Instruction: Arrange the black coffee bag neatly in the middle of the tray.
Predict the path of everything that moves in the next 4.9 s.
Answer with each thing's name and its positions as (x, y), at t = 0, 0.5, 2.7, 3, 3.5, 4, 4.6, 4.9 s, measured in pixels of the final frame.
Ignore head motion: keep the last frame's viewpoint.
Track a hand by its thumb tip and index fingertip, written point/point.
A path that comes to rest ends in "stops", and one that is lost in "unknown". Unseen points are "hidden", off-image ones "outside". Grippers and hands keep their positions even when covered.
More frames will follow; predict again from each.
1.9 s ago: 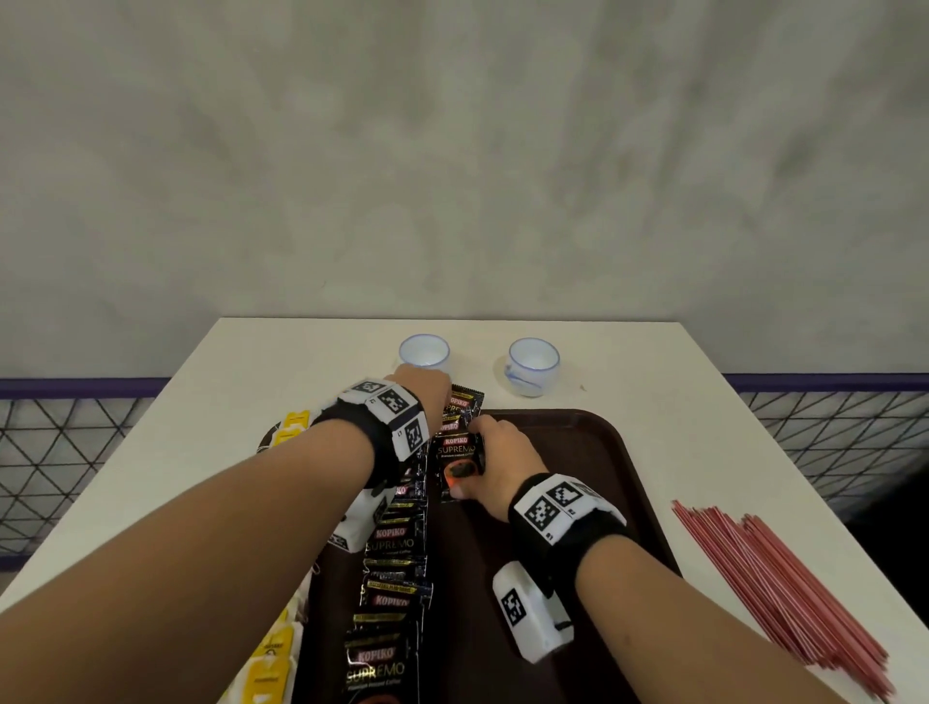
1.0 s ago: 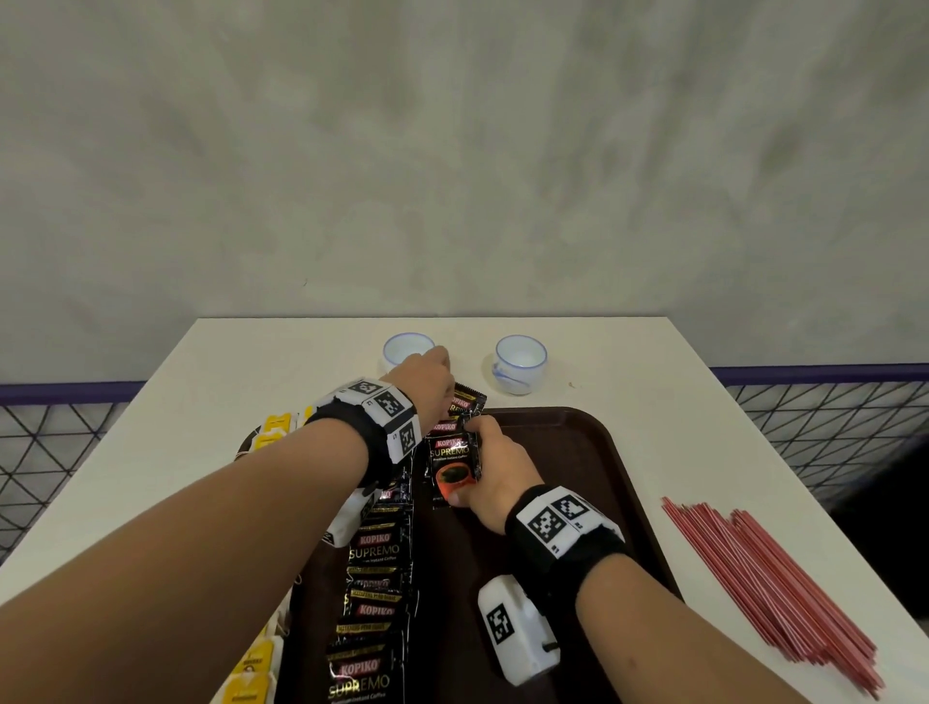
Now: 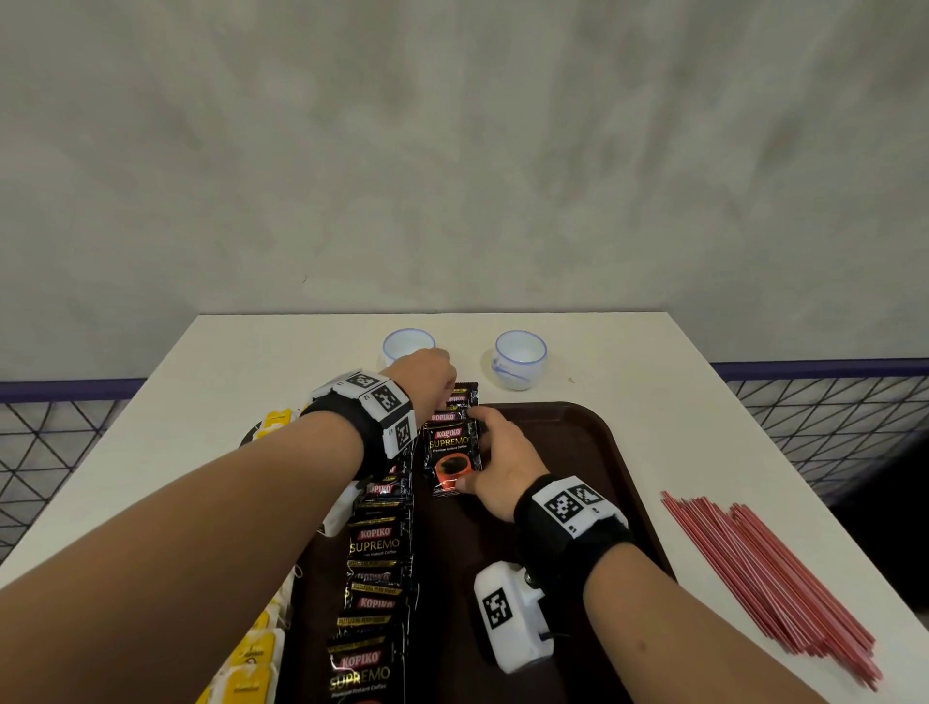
black coffee sachets: (451, 449) (450, 446) (428, 453) stops
black coffee sachet: hidden hidden outside outside outside outside outside (453, 681)
black coffee sachet: hidden hidden outside outside outside outside (451, 655) (441, 596)
left hand: (435, 389)/(437, 397) (429, 380)/(444, 380) outside outside outside outside outside outside
right hand: (449, 483)/(467, 407) (450, 469)/(476, 409) (460, 438)/(475, 369) outside/(480, 659) outside outside outside/(484, 680) (479, 703)/(467, 627)

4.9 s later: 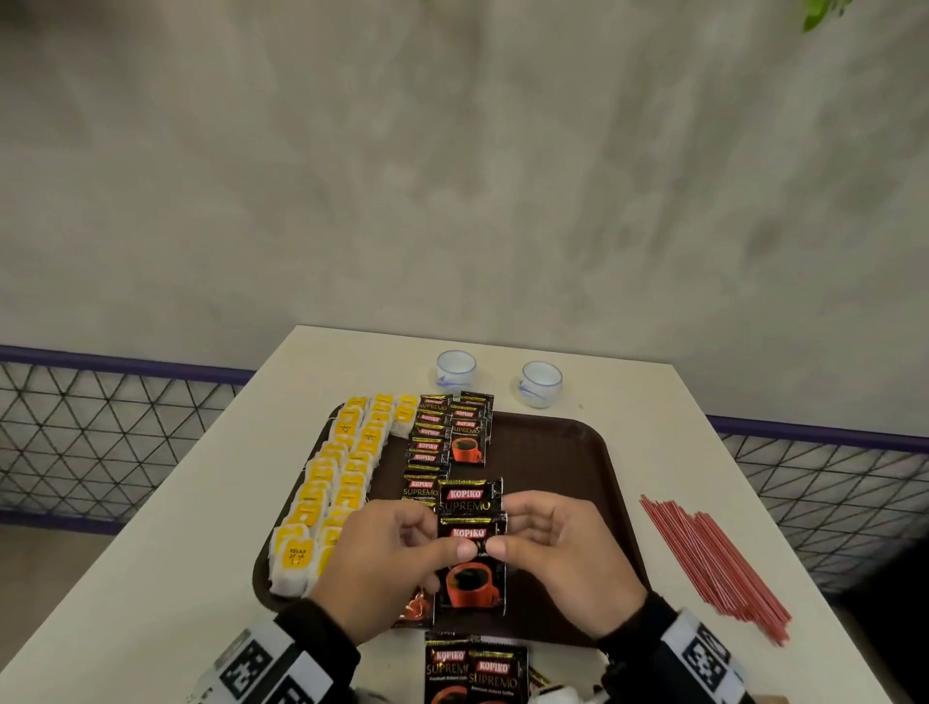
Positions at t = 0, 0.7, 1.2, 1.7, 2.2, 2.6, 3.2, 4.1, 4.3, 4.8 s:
black coffee sachet: (470, 568) (476, 469) (471, 469) (468, 461) (468, 461) (468, 461) (468, 461) (468, 461) (468, 461) hidden
black coffee sachet: (470, 502) (474, 433) (469, 433) (469, 434) (469, 434) (469, 434) (469, 434) (469, 434) (469, 434) hidden
black coffee sachet: outside outside outside outside outside (396, 665) (429, 592) (456, 555) (464, 551) (478, 492)
black coffee sachet: (496, 675) (496, 675) (496, 675) (496, 675) (493, 676) (493, 697) (507, 631) (473, 507) (482, 504) (478, 456)
left hand: (477, 544)/(439, 556) (368, 503)/(367, 511) (356, 517)/(359, 517) (387, 657)/(371, 617) outside outside/(404, 687) (411, 612)/(410, 599) (441, 541)/(418, 571) (452, 539)/(428, 565) (398, 534)/(379, 550)
right hand: (489, 548)/(486, 510) (479, 457)/(484, 441) (470, 449)/(488, 432) (480, 462)/(489, 438) outside/(510, 666) outside/(493, 658) (503, 674)/(497, 633) (469, 559)/(482, 525) (484, 535)/(501, 505) (489, 470)/(494, 459)

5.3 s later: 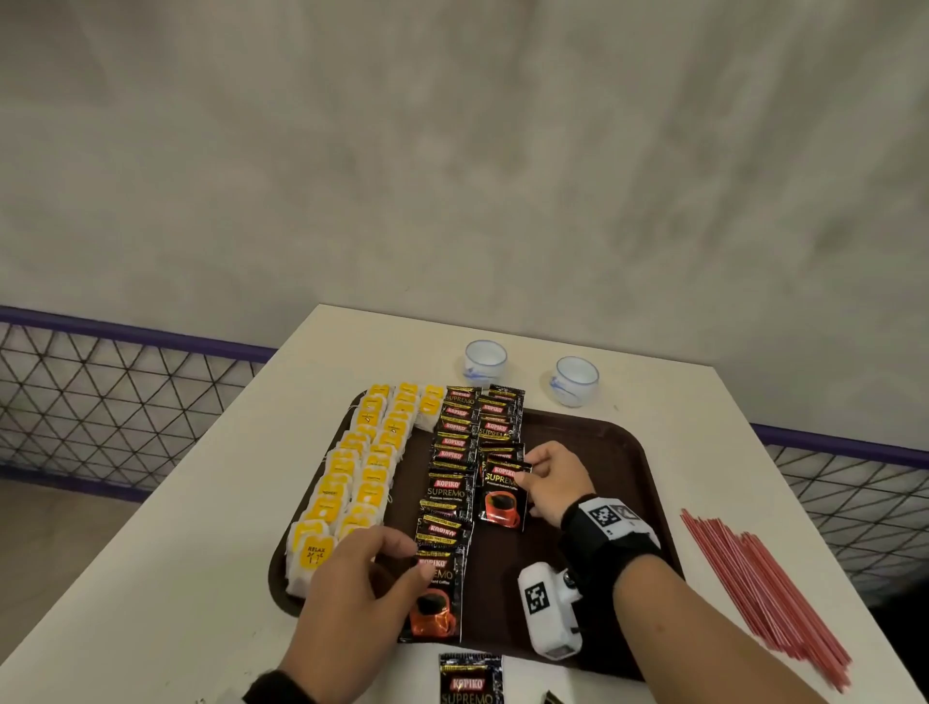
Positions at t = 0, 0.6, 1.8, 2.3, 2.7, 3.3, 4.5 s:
black coffee sachet: (470, 681) (470, 681) (472, 695) outside outside (521, 623) (538, 504)
black coffee sachet: outside outside outside (582, 674) (598, 653) (541, 679) (533, 551)
left hand: (431, 560)/(416, 553) (454, 547)/(446, 531) outside/(506, 694) outside outside (522, 665)/(514, 591) (444, 569)/(418, 516)
right hand: (516, 474)/(525, 464) (519, 460)/(540, 453) outside outside outside outside/(568, 632) (551, 531)/(554, 535)

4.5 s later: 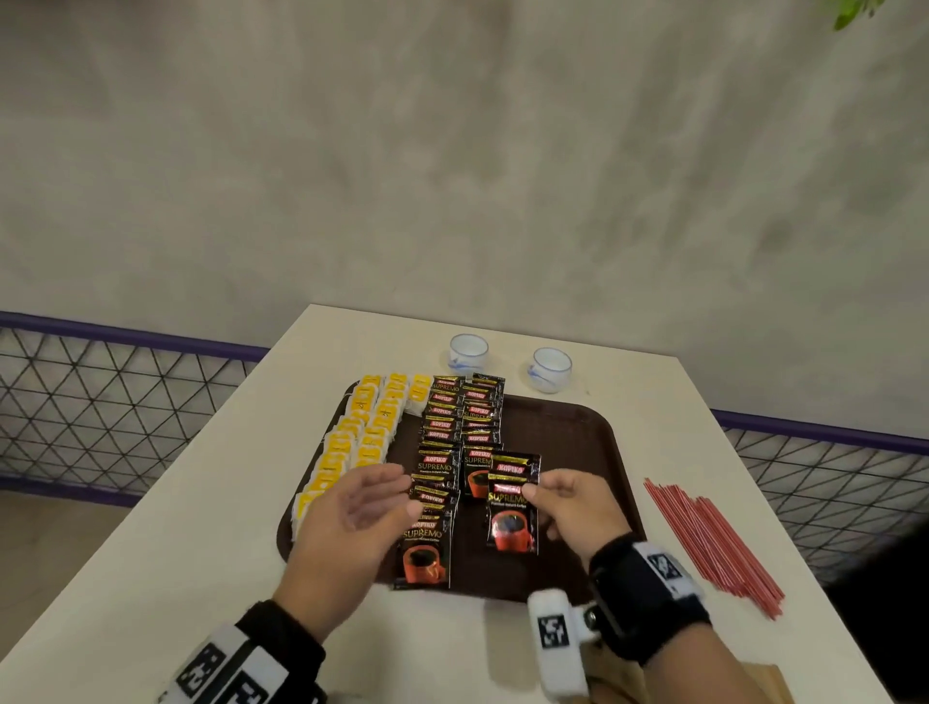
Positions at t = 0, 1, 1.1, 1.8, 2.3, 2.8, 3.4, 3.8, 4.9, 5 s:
black coffee sachet: (514, 470) (478, 469) (477, 468) (475, 458) hidden hidden hidden hidden hidden hidden
black coffee sachet: (511, 515) (479, 512) (478, 509) (476, 502) (476, 502) (476, 502) (476, 502) (476, 502) hidden hidden
black coffee sachet: hidden hidden hidden hidden outside outside (475, 682) (500, 681) (479, 547) (476, 548)
black coffee sachet: hidden hidden hidden hidden outside outside (538, 635) (520, 594) (485, 494) (481, 494)
left hand: (432, 508)/(408, 471) (368, 511)/(365, 496) (367, 513)/(364, 499) (394, 542)/(379, 521) outside outside (462, 667)/(451, 601) (495, 643)/(490, 588) (401, 524)/(380, 499) (398, 527)/(377, 499)
right hand: (524, 489)/(527, 493) (492, 483)/(504, 478) (493, 482)/(502, 476) (498, 485)/(513, 474) outside outside (528, 645)/(561, 600) (540, 603)/(523, 579) (490, 525)/(492, 501) (488, 532)/(492, 500)

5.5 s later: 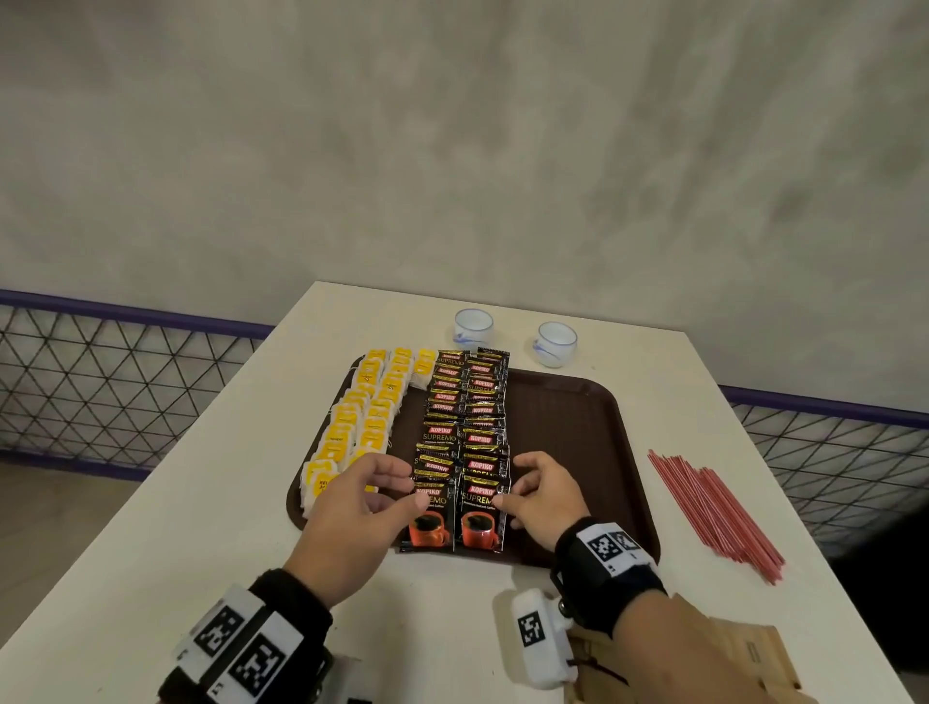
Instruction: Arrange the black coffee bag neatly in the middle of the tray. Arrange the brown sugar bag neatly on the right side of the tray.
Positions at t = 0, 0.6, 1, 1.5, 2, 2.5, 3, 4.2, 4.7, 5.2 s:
black coffee sachet: (430, 518) (430, 518) (430, 518) (430, 518) (428, 512) (428, 510) (427, 507) (426, 499) (426, 497) (413, 491)
left hand: (425, 494)/(412, 471) (435, 490)/(423, 464) (423, 499)/(414, 473) (405, 568)/(409, 559) (435, 538)/(426, 522) (414, 539)/(425, 523) (409, 531)/(422, 527) (433, 515)/(403, 484) (431, 516)/(406, 481) (434, 523)/(402, 486)
right hand: (493, 495)/(509, 460) (494, 477)/(489, 446) (505, 469)/(504, 436) (670, 500)/(668, 469) (787, 673)/(724, 570) outside/(734, 615) (744, 684)/(704, 609) outside outside outside

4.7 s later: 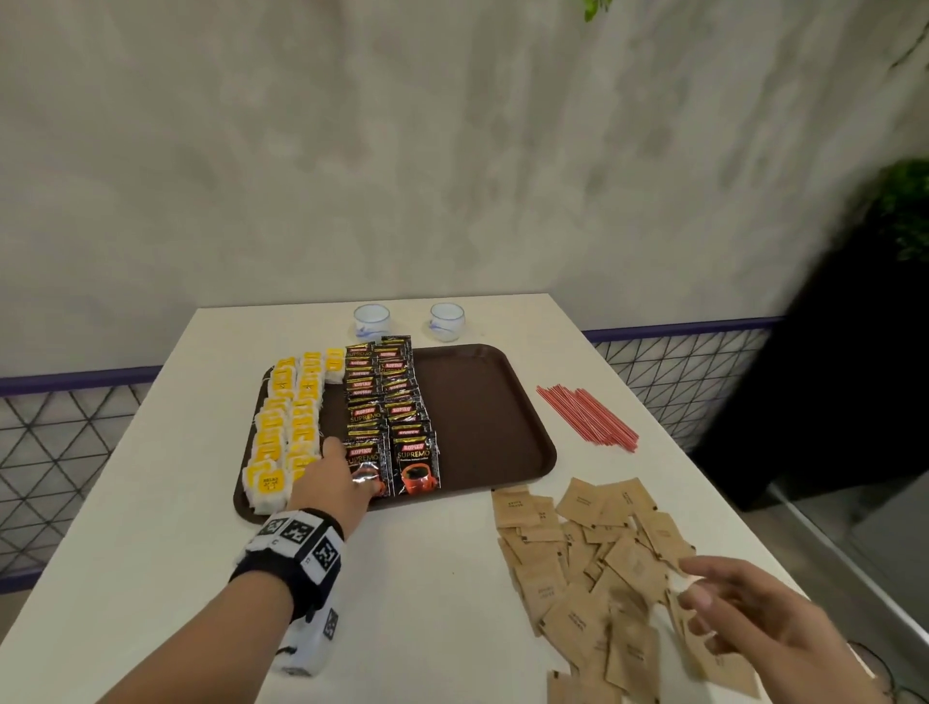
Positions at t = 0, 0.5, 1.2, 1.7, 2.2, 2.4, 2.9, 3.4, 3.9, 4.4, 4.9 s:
brown sugar packet: hidden hidden (536, 569) (474, 475) (416, 380) (406, 365) (401, 354) (423, 371) (431, 376) (426, 374) (419, 364)
brown sugar packet: hidden hidden (608, 547) (529, 425) (454, 367) (440, 358) (426, 362) (426, 351) (427, 349) (425, 349) (421, 343)
left hand: (375, 476)/(347, 455) (379, 478)/(345, 457) (561, 600)/(544, 562) (483, 463)/(497, 451) (423, 364)/(420, 360) (411, 349)/(409, 342) (403, 337)/(401, 331) (426, 355)/(424, 339) (418, 336)/(403, 320) (422, 370)/(412, 354) (513, 484)/(507, 444)
right hand: (728, 635)/(675, 576) (673, 568)/(666, 550) (609, 575)/(600, 538) (543, 425)/(532, 391) (456, 362)/(463, 353) (441, 350)/(447, 342) (429, 361)/(438, 345) (439, 344)/(445, 334) (448, 362)/(443, 353) (434, 368)/(440, 351) (454, 320)/(460, 312)

